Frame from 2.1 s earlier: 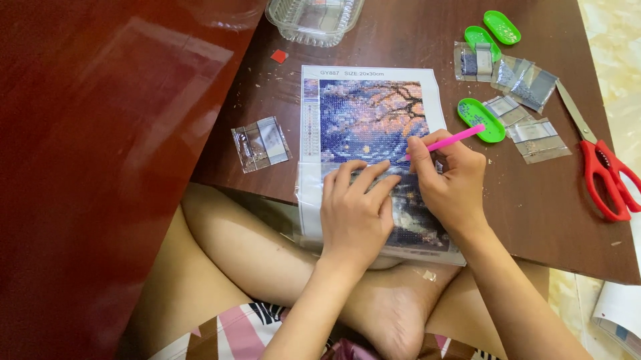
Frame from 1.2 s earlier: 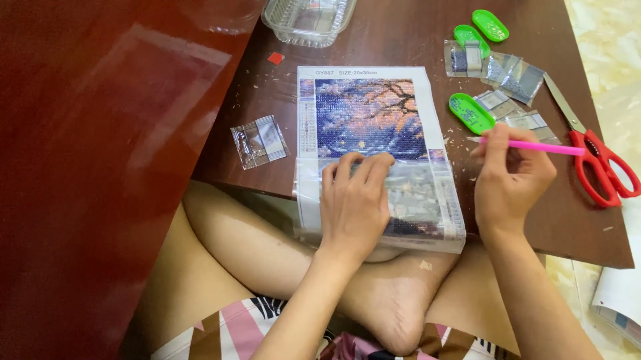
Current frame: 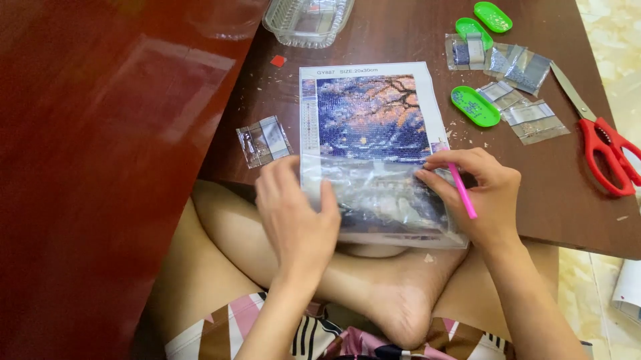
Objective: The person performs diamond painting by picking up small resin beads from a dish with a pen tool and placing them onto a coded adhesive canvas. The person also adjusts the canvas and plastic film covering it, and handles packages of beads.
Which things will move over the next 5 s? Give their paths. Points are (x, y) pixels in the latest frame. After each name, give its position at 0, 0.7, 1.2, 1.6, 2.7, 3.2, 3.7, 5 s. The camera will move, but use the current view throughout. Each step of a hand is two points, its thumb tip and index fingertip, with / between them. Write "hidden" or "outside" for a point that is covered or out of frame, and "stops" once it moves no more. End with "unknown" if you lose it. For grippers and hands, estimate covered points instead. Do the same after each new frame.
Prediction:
pink applicator pen: (459, 185) (462, 181) (439, 174) (428, 183) (409, 144) (470, 126) (483, 118) (491, 124)
diamond painting canvas: (375, 150) (383, 150) (373, 124) (379, 108) (370, 110) stops
clear plastic cover film: (381, 200) (383, 194) (373, 167) (374, 163) (377, 165) (376, 175) stops
left hand: (327, 187)/(302, 160) (324, 166)/(287, 145) (309, 143)/(291, 114) (348, 129)/(338, 87) (381, 165)/(375, 135) (383, 168)/(373, 134) (383, 165)/(372, 132) (393, 169)/(386, 135)
right hand: (420, 172)/(430, 162) (431, 170)/(440, 154) (416, 170)/(420, 145) (409, 184)/(412, 159) (398, 152)/(396, 126) (453, 122)/(463, 97) (461, 123)/(483, 95) (462, 132)/(483, 108)

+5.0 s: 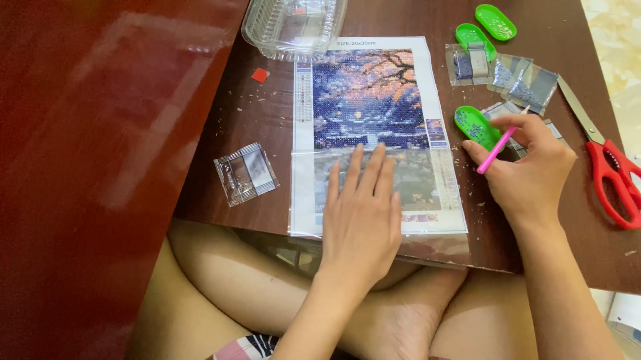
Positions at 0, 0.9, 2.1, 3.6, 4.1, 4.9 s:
pink applicator pen: (502, 142) (498, 135) (446, 93) (422, 113) (427, 111) (428, 110)
green tray of blue beads: (479, 129) (473, 127) (390, 115) stops
left hand: (396, 197)/(388, 158) (407, 212)/(398, 167) (407, 210)/(396, 164) (411, 208)/(377, 160) stops
right hand: (470, 149)/(493, 125) (469, 145)/(493, 119) (418, 97)/(410, 102) (398, 117)/(394, 123) stops

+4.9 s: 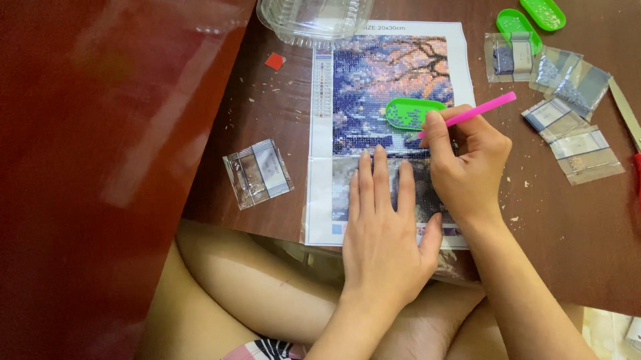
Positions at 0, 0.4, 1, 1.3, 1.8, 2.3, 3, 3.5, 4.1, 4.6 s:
pink applicator pen: (466, 116) (458, 119) (473, 103) (467, 105) (458, 119) (444, 124) (454, 104) (454, 117) (441, 124) (446, 123)
right hand: (431, 118)/(426, 123) (427, 122)/(424, 124) (442, 103)/(437, 108) (439, 104)/(433, 107) (424, 123)/(417, 126) (414, 128)/(413, 128) (426, 104)/(422, 104) (422, 119)/(416, 117) (411, 128)/(410, 127) (414, 127)/(410, 125)

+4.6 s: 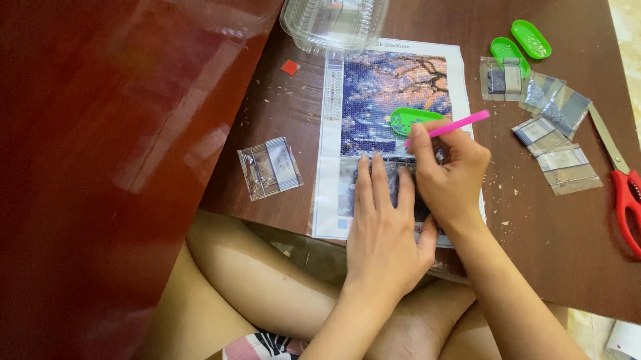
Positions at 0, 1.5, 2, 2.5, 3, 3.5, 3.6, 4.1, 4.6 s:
pink applicator pen: (446, 129) (442, 133) (463, 130) (453, 109) (455, 110) (431, 126) (429, 127) (413, 117) (452, 105)
right hand: (416, 132)/(412, 130) (413, 135)/(410, 136) (430, 128)/(425, 132) (428, 108)/(423, 110) (425, 110)/(422, 112) (401, 131)/(400, 131) (400, 132)/(399, 131) (389, 129)/(391, 131) (426, 105)/(420, 107)

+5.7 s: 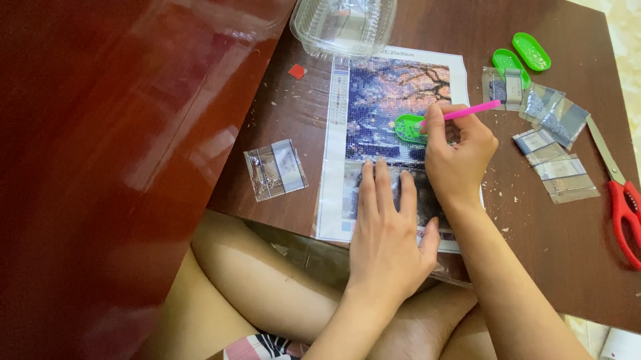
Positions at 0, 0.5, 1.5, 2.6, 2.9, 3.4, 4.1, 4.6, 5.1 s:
pink applicator pen: (458, 114) (450, 114) (423, 136) (446, 112) (447, 112) (424, 127) (412, 129) (444, 123) (455, 112)
right hand: (435, 109)/(429, 113) (425, 113)/(421, 113) (394, 140)/(393, 139) (420, 112)/(418, 114) (421, 111)/(418, 115) (393, 133)/(391, 132) (384, 136)/(382, 138) (414, 123)/(408, 127) (428, 113)/(423, 115)

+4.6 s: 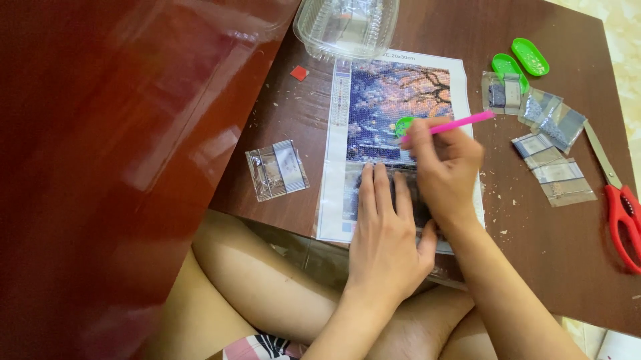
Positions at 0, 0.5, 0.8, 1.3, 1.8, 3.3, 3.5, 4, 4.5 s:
pink applicator pen: (446, 127) (457, 116) (449, 118) (435, 134) (422, 136) (455, 121) (459, 122) (426, 140) (423, 141)
right hand: (416, 126)/(411, 130) (430, 117)/(425, 119) (424, 121)/(421, 122) (404, 139)/(400, 138) (394, 141)/(392, 143) (427, 119)/(421, 122) (429, 120)/(424, 127) (396, 146)/(395, 146) (394, 147)/(393, 147)

